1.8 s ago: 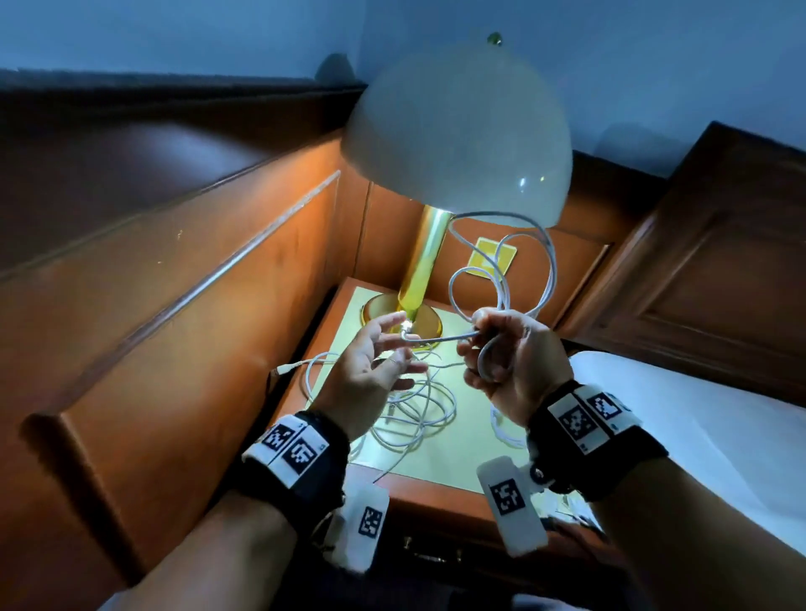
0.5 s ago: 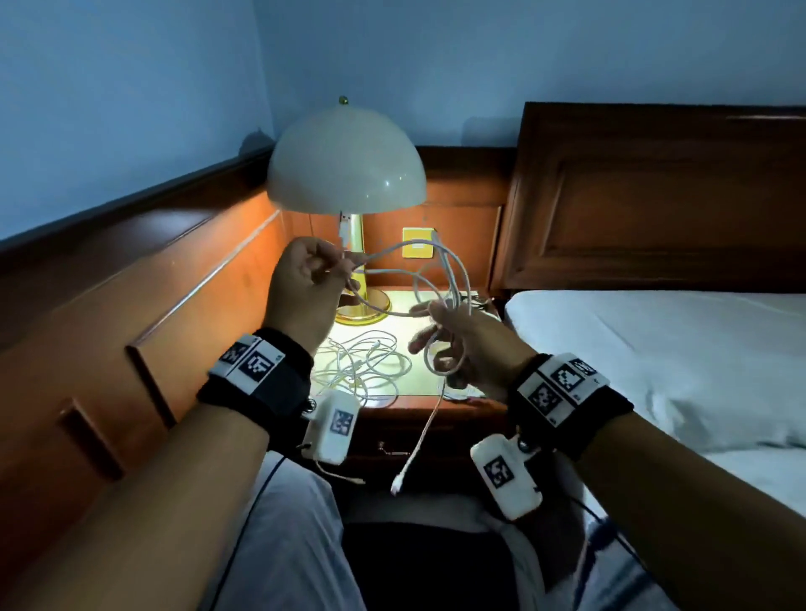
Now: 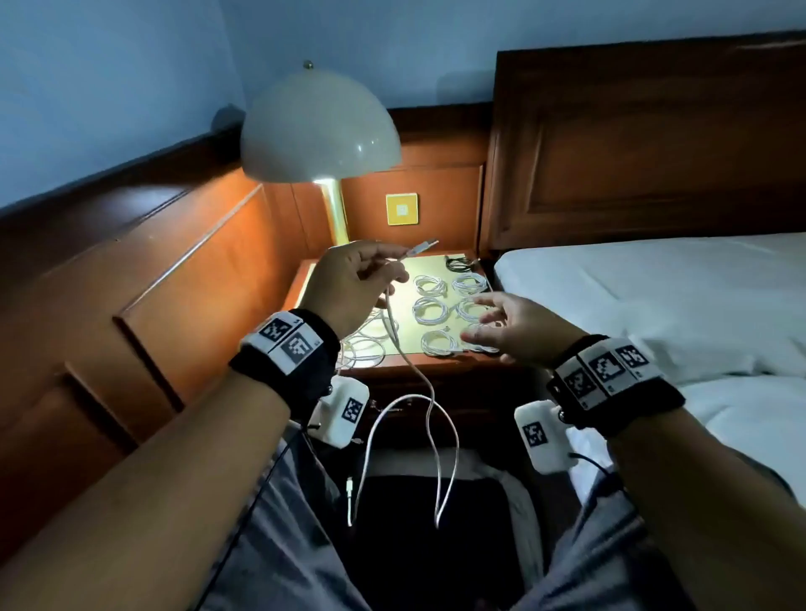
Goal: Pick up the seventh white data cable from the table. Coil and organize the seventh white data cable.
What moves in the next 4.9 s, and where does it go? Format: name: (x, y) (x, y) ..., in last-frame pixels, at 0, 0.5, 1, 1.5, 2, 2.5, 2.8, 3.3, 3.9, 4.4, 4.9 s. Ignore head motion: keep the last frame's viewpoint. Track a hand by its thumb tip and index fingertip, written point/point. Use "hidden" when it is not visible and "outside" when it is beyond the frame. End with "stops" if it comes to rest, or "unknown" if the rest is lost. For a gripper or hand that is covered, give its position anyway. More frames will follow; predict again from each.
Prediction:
white USB data cable: (416, 391) (441, 331) (461, 321) (459, 321) (455, 331) (467, 330) (452, 326) (452, 323) (458, 320) stops
left hand: (398, 267)/(407, 256) (442, 325)/(439, 330) (458, 308)/(465, 300) (437, 333)/(456, 325) (454, 327)/(450, 321) (450, 313)/(465, 307) (433, 301)/(446, 300) (431, 302)/(443, 302) (439, 306)/(447, 300) (444, 306)/(453, 295) (439, 303)/(446, 293)
right hand: (456, 330)/(468, 297) (512, 271)/(509, 278) (507, 304)/(500, 304) (506, 287)/(493, 281) (470, 327)/(464, 334) (477, 311)/(471, 320) (472, 326)/(460, 324) (467, 316)/(466, 329) (468, 323)/(469, 322) (478, 304)/(470, 304) (471, 326)/(465, 318)

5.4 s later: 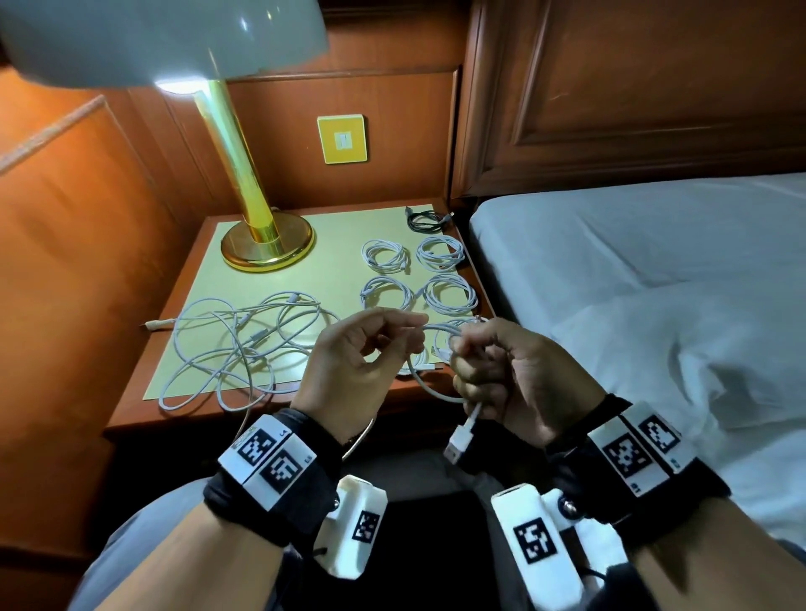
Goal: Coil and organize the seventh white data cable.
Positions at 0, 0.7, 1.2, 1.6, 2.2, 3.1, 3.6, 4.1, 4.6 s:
white USB data cable: (437, 363) (473, 365) (437, 393) (437, 377) (526, 298) (447, 380) (440, 380) (463, 357) (431, 368)
left hand: (413, 335)/(424, 322) (424, 404)/(442, 405) (421, 353)/(421, 338) (406, 346)/(425, 347) (373, 338)/(383, 333) (421, 347)/(429, 335) (420, 354)/(429, 353) (390, 342)/(401, 332) (403, 346)/(419, 345)
right hand: (461, 331)/(472, 347) (469, 331)/(472, 356) (441, 343)/(450, 382) (451, 331)/(449, 361) (582, 255)/(589, 282) (465, 312)/(491, 359) (451, 328)/(444, 364) (503, 292)/(520, 336) (461, 307)/(475, 356)

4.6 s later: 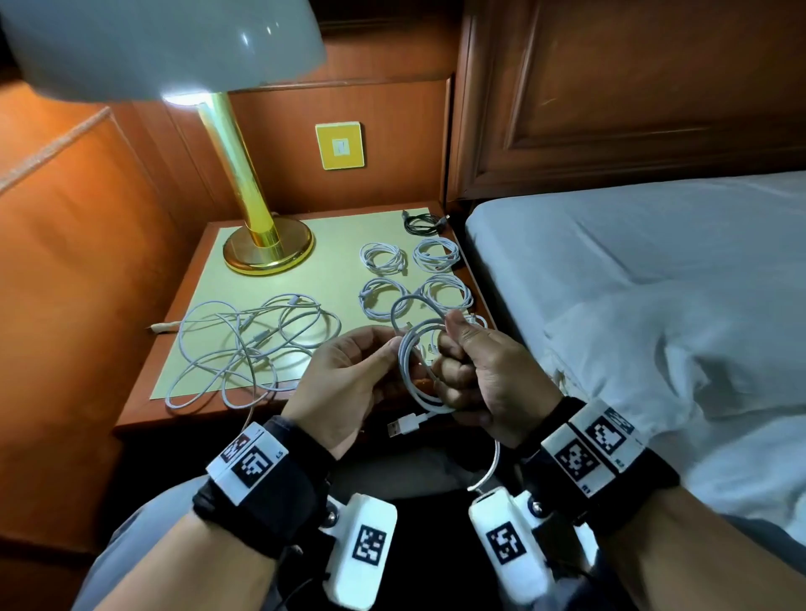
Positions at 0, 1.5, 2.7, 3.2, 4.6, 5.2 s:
white USB data cable: (426, 362) (462, 349) (564, 297) (545, 292) (538, 286) (505, 308)
left hand: (399, 341)/(415, 340) (423, 382)/(416, 359) (398, 354)/(381, 395) (420, 402)/(399, 405) (433, 459)/(434, 448) (437, 400)/(448, 394)
right hand: (454, 303)/(467, 349) (490, 291)/(483, 332) (610, 243)/(599, 286) (581, 245)/(574, 293) (580, 239)/(570, 289) (525, 269)/(502, 295)

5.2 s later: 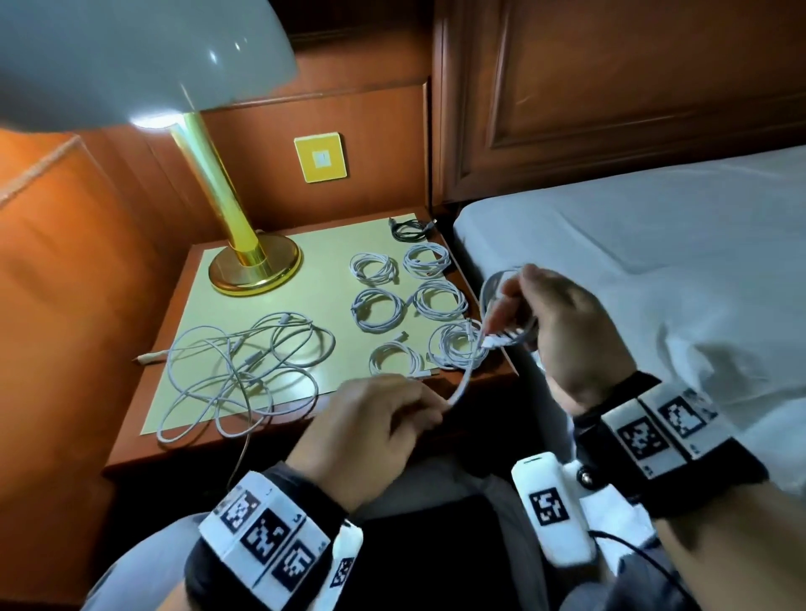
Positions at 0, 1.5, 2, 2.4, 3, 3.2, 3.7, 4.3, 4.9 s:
white USB data cable: (501, 312) (492, 303) (426, 403) (435, 401) (439, 384) (437, 375) (425, 379) (411, 368) (436, 359)
left hand: (438, 413)/(450, 407) (400, 407)/(432, 394) (410, 364)/(404, 354) (420, 371)/(409, 352) (397, 359)/(402, 341) (403, 353)/(406, 347) (391, 359)/(409, 343) (404, 376)/(408, 343) (429, 368)/(388, 337)
right hand: (519, 270)/(497, 298) (540, 263)/(514, 309) (425, 342)/(445, 392) (445, 334)/(476, 375) (461, 311)/(488, 358) (468, 309)/(486, 355) (454, 320)/(474, 364) (435, 324)/(433, 372) (463, 308)/(456, 345)

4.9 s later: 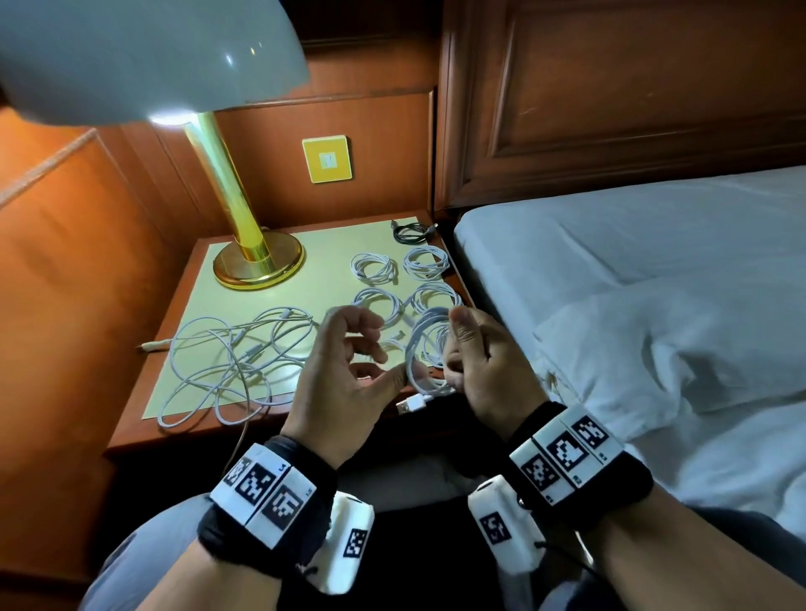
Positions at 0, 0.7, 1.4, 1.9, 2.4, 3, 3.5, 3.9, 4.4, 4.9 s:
white USB data cable: (429, 354) (469, 310) (431, 316) (412, 322) (423, 325) (430, 338) (425, 340) (414, 344) (410, 354) (415, 349)
left hand: (422, 363)/(385, 331) (408, 368)/(395, 358) (410, 354)/(418, 353) (388, 339)/(402, 334) (401, 341)/(405, 349) (404, 347)/(408, 358) (395, 345)/(405, 353) (386, 338)/(391, 353) (376, 342)/(387, 345) (382, 342)/(387, 356)
right hand: (456, 307)/(449, 342) (515, 267)/(494, 301) (472, 294)/(450, 332) (446, 314)/(426, 342) (449, 312)/(435, 321) (448, 330)/(453, 303) (444, 325)/(449, 308) (441, 339)/(453, 332) (439, 324)/(435, 322) (442, 319)/(432, 329)

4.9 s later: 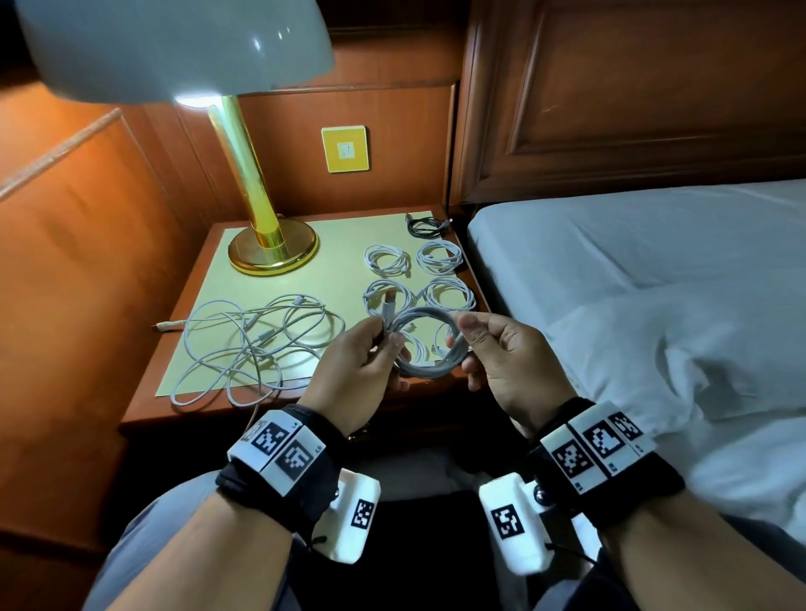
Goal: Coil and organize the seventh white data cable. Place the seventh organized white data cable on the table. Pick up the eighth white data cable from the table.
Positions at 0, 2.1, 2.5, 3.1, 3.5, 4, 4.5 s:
white USB data cable: (427, 341) hidden (372, 232) stops
tangled white data cable: (254, 346) (254, 346) (254, 346) (254, 346) (248, 336) (226, 325) (225, 334)
left hand: (396, 332)/(401, 347) (300, 247)/(306, 246) (263, 248)/(270, 246) (218, 375)/(222, 377) (253, 394)/(246, 377) (245, 365)/(238, 345) (244, 386)/(236, 388)

